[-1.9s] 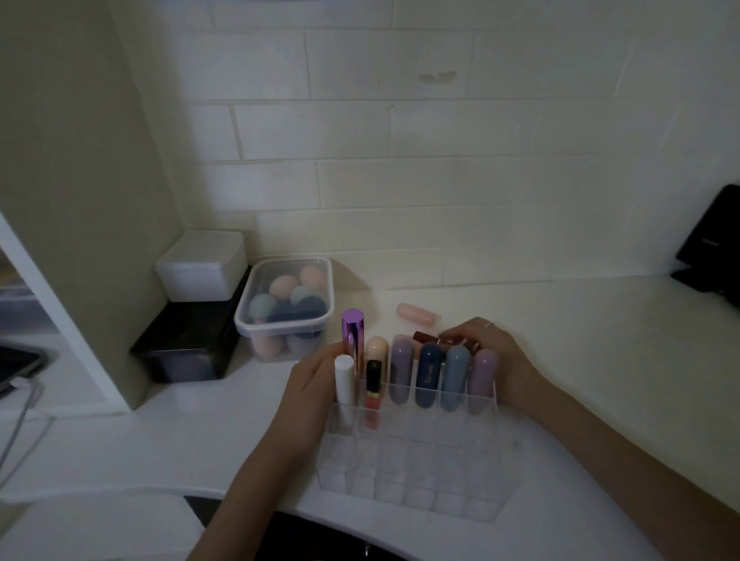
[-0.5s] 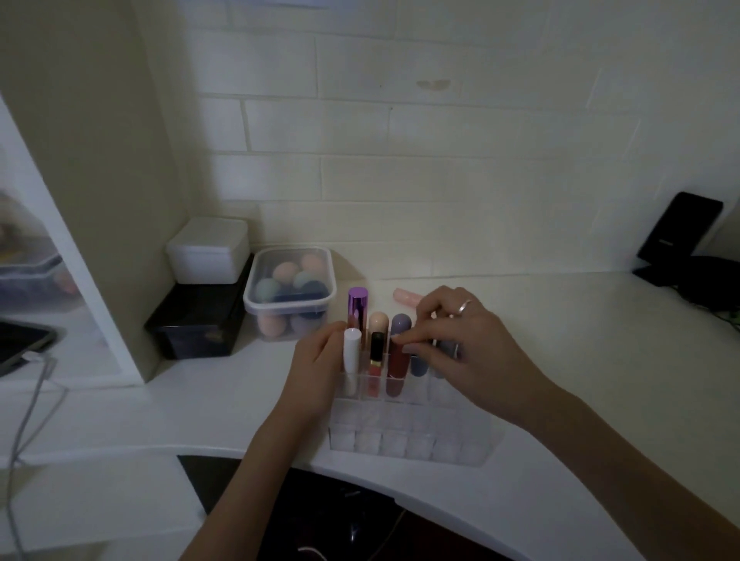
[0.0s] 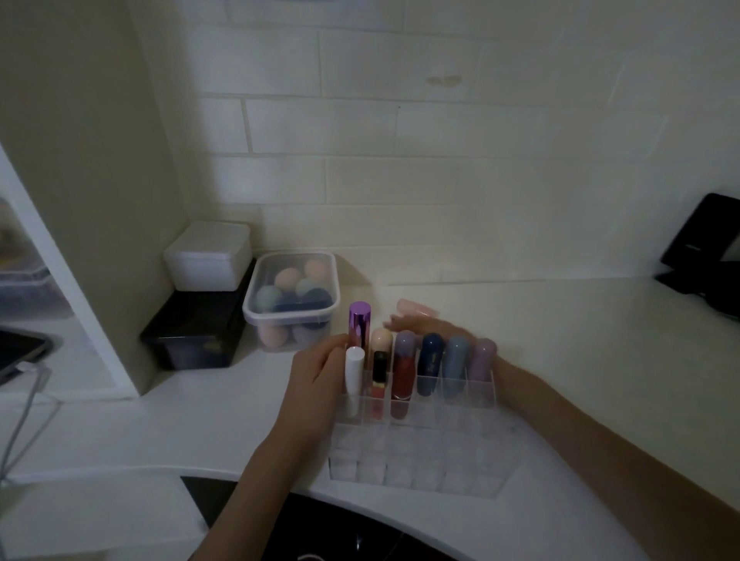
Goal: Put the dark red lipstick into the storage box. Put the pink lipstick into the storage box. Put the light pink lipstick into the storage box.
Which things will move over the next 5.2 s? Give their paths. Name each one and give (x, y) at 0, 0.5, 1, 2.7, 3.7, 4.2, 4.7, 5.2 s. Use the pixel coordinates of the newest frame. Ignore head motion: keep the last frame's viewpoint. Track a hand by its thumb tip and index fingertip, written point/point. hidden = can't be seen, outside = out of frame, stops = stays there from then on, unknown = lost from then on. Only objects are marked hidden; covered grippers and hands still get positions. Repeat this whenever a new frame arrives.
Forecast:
coral pink gradient lipstick: hidden (438, 316) (441, 296) (429, 389) stops
light pink lipstick: (415, 309) (415, 309) (415, 309) (415, 309) (415, 309) (428, 294) (450, 282) (462, 306)
left hand: (350, 346)/(359, 375) (352, 342)/(360, 373) (352, 346)/(359, 371) (352, 345)/(353, 375) (358, 351)/(378, 378) (352, 349)/(359, 373) (328, 351)/(357, 351) (340, 360)/(363, 359)

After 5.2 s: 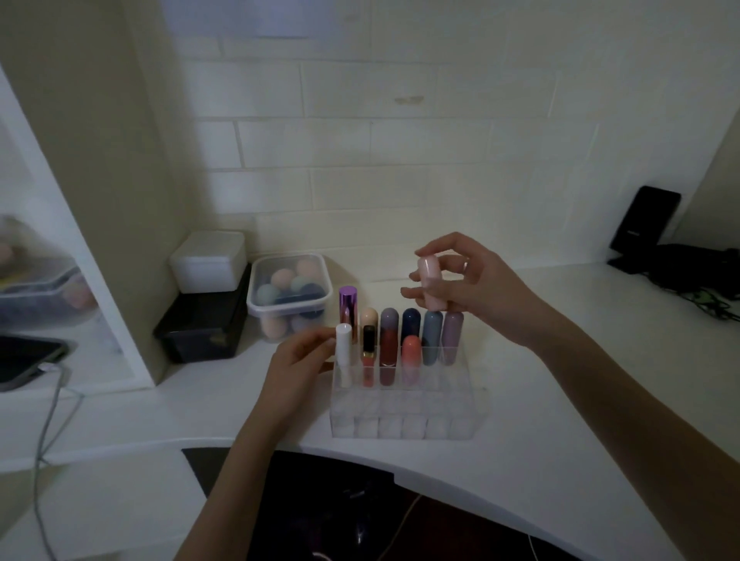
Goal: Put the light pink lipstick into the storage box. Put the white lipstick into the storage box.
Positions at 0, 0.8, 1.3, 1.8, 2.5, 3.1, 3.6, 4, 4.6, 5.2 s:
light pink lipstick: (432, 283) (437, 356) (433, 361) stops
frosted white lipstick: hidden hidden hidden hidden hidden (340, 277) (352, 226) (392, 252) (434, 285) (456, 360)
translucent lipstick cap: hidden hidden hidden hidden hidden (428, 283) (412, 218) (412, 237) (447, 274) (458, 350)
left hand: (334, 341)/(354, 338) (332, 342)/(348, 338) (298, 336)/(333, 310) (347, 327)/(356, 322) (331, 327)/(342, 316) (332, 299)/(329, 284) (347, 240)/(337, 223) (395, 272)/(378, 252) (421, 331)/(404, 276) (337, 343)/(346, 321)
right hand: (420, 282)/(417, 258) (430, 349)/(432, 346) (454, 310)/(438, 312) (414, 312)/(398, 297) (399, 299)/(382, 284) (412, 280)/(435, 280) (407, 217)/(402, 212) (404, 255)/(409, 224) (441, 284)/(447, 256) (455, 357)/(456, 347)

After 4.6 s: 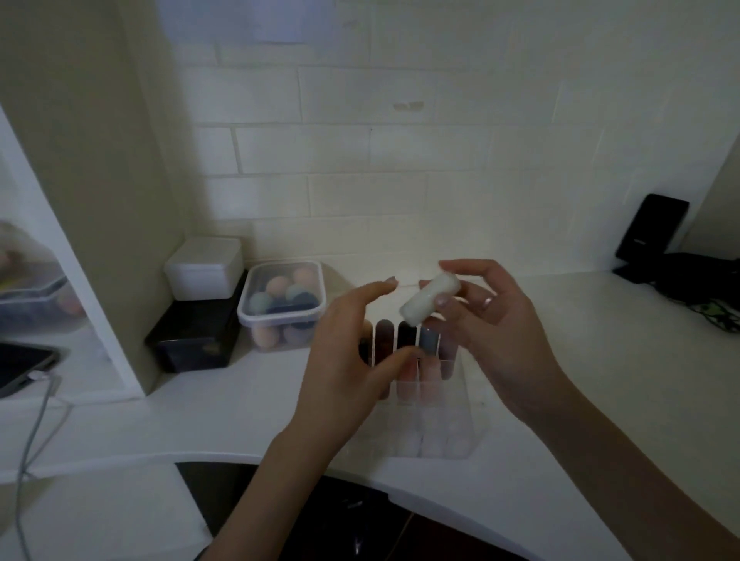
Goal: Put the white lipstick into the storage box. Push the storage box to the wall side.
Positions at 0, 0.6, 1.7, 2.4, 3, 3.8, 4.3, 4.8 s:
frosted white lipstick: (429, 298) (454, 375) (399, 274) stops
translucent lipstick cap: (443, 287) (455, 364) (454, 302) (454, 302) hidden hidden hidden hidden
clear acrylic lipstick storage box: (414, 414) (404, 414) (411, 337) (375, 296) stops
left hand: (416, 345)/(398, 288) (330, 356)/(339, 333) (360, 333)/(355, 328) (373, 317)/(380, 307) (363, 322)/(375, 311) (365, 329)/(380, 309) (366, 323)/(380, 307) (369, 308)/(381, 312)
right hand: (436, 298)/(443, 268) (452, 371)/(453, 361) (458, 333)/(446, 332) (407, 288)/(400, 281) (340, 245)/(341, 235) (336, 252)/(342, 249) (342, 252)/(337, 246) (375, 237)/(368, 230)

